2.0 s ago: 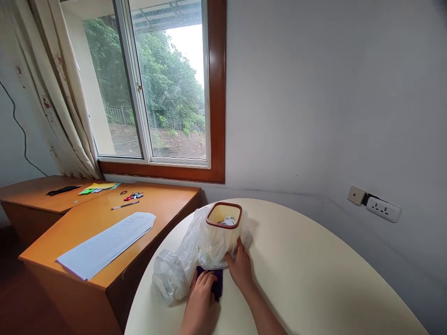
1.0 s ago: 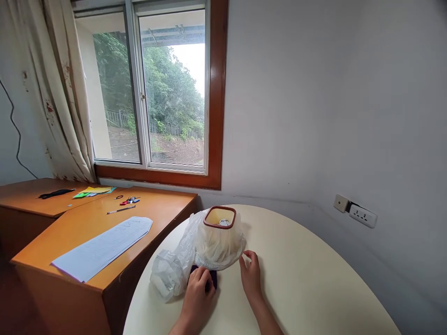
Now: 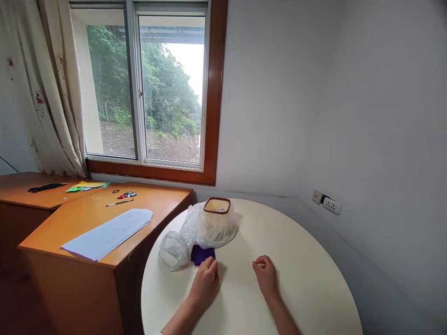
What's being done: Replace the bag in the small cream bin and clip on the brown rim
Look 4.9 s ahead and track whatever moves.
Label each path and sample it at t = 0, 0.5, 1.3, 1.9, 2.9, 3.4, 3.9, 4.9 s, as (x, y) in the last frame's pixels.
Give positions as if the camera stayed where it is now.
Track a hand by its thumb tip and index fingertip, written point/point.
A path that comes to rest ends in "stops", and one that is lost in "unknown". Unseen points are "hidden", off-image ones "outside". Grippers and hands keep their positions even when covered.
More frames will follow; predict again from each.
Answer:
left hand: (211, 273)/(217, 276) (212, 279)/(219, 282) (225, 278)/(231, 276) (244, 268)/(241, 252) unknown
right hand: (255, 262)/(257, 265) (256, 273)/(260, 278) (254, 273)/(259, 279) (260, 267)/(261, 254) stops

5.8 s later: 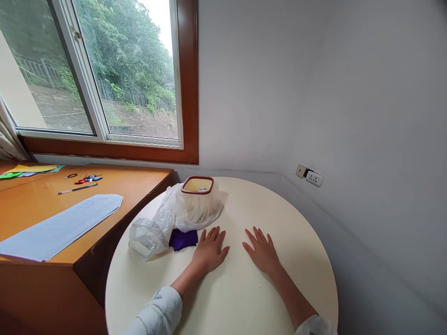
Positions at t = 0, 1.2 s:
left hand: (227, 247)/(226, 232) (207, 230)/(208, 231)
right hand: (245, 242)/(247, 230) (218, 205)/(215, 197)

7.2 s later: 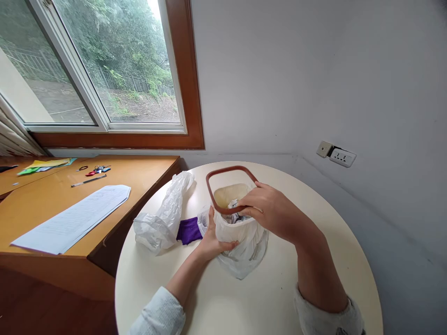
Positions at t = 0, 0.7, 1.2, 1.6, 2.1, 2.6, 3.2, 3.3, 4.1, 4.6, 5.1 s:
brown plastic rim: (233, 189) (280, 177) (273, 192) (274, 193) (274, 193) (275, 197) stops
white bin bag with crumpled paper: hidden (241, 234) (240, 233) (241, 234) (241, 234) (240, 236) (237, 236) (237, 237) (240, 232) (238, 230) (237, 207)
right hand: (244, 206)/(239, 215) (276, 189)/(271, 187) (272, 202)/(266, 197) (271, 202)/(267, 197) (272, 204)/(268, 197) (269, 212)/(264, 205) (265, 223)/(264, 224) (266, 221)/(264, 223) (273, 210)/(268, 208) (276, 207)/(265, 205) (296, 184)/(285, 180)

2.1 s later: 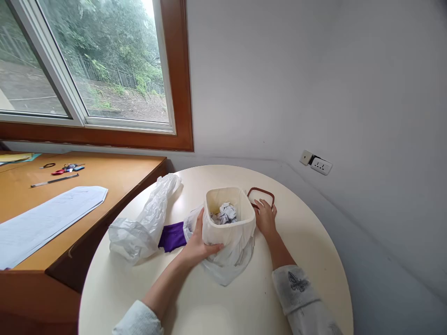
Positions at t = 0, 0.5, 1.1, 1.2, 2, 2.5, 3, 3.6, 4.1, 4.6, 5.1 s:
white bin bag with crumpled paper: (228, 240) (227, 242) (224, 242) (223, 243) (226, 238) (224, 236) (225, 212) (229, 223) (227, 201) (219, 208) (229, 182)
left hand: (222, 244)/(204, 207) (214, 235)/(207, 208) (189, 216)/(194, 210) (193, 219)/(195, 214) (190, 220)/(190, 218) (186, 213)/(182, 211) (168, 198)/(168, 186) (148, 196)/(145, 194) (146, 149)/(144, 160) (255, 103)/(255, 127) (229, 216)/(197, 184)
right hand: (258, 209)/(255, 202) (256, 217)/(251, 210) (252, 228)/(250, 229) (252, 226)/(251, 228) (260, 215)/(255, 213) (262, 212)/(251, 210) (281, 190)/(271, 185) (310, 192)/(295, 178) (307, 174)/(300, 179) (234, 150)/(228, 147) (247, 147)/(245, 147)

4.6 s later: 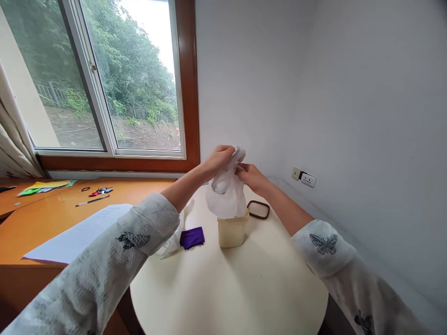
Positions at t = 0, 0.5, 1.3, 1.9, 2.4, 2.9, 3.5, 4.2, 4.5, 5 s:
white bin bag with crumpled paper: (226, 189) (231, 186) (245, 158) (252, 208) (241, 206) (231, 208) (225, 223) (226, 223) (227, 223) (225, 227)
left hand: (239, 152)/(240, 161) (232, 212)/(211, 193) (228, 212)/(219, 201) (227, 207)/(222, 192) (245, 202)/(241, 188) (232, 194)/(234, 201) (233, 213)/(238, 211) (235, 215)/(237, 217) (234, 207)/(235, 210) (237, 214)/(243, 212)
right hand: (232, 171)/(229, 170) (241, 168)/(240, 168) (268, 128)/(267, 126) (261, 159)/(255, 160) (249, 176)/(247, 179) (263, 181)/(264, 176) (234, 213)/(228, 192) (248, 200)/(240, 196) (251, 206)/(246, 195) (240, 213)/(230, 197)

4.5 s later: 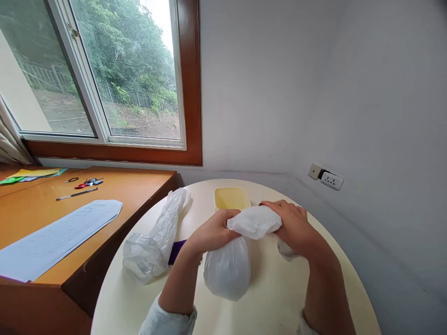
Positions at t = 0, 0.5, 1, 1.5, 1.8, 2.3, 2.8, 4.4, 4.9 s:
white bin bag with crumpled paper: (234, 252) (232, 262) (232, 262) (231, 262) (231, 260) (241, 257) (244, 270) (271, 266) (253, 292)
left hand: (246, 229)/(248, 235) (251, 241)/(261, 238) (247, 246)/(261, 225) (238, 240)/(257, 241) (240, 236)/(261, 238) (243, 235)/(264, 246) (253, 252)/(270, 250) (274, 251)/(282, 232) unknown
right hand: (270, 223)/(261, 205) (255, 237)/(239, 210) (264, 236)/(265, 240) (274, 232)/(275, 238) (267, 236)/(270, 239) (261, 224)/(262, 232) (262, 222)/(267, 230) unknown

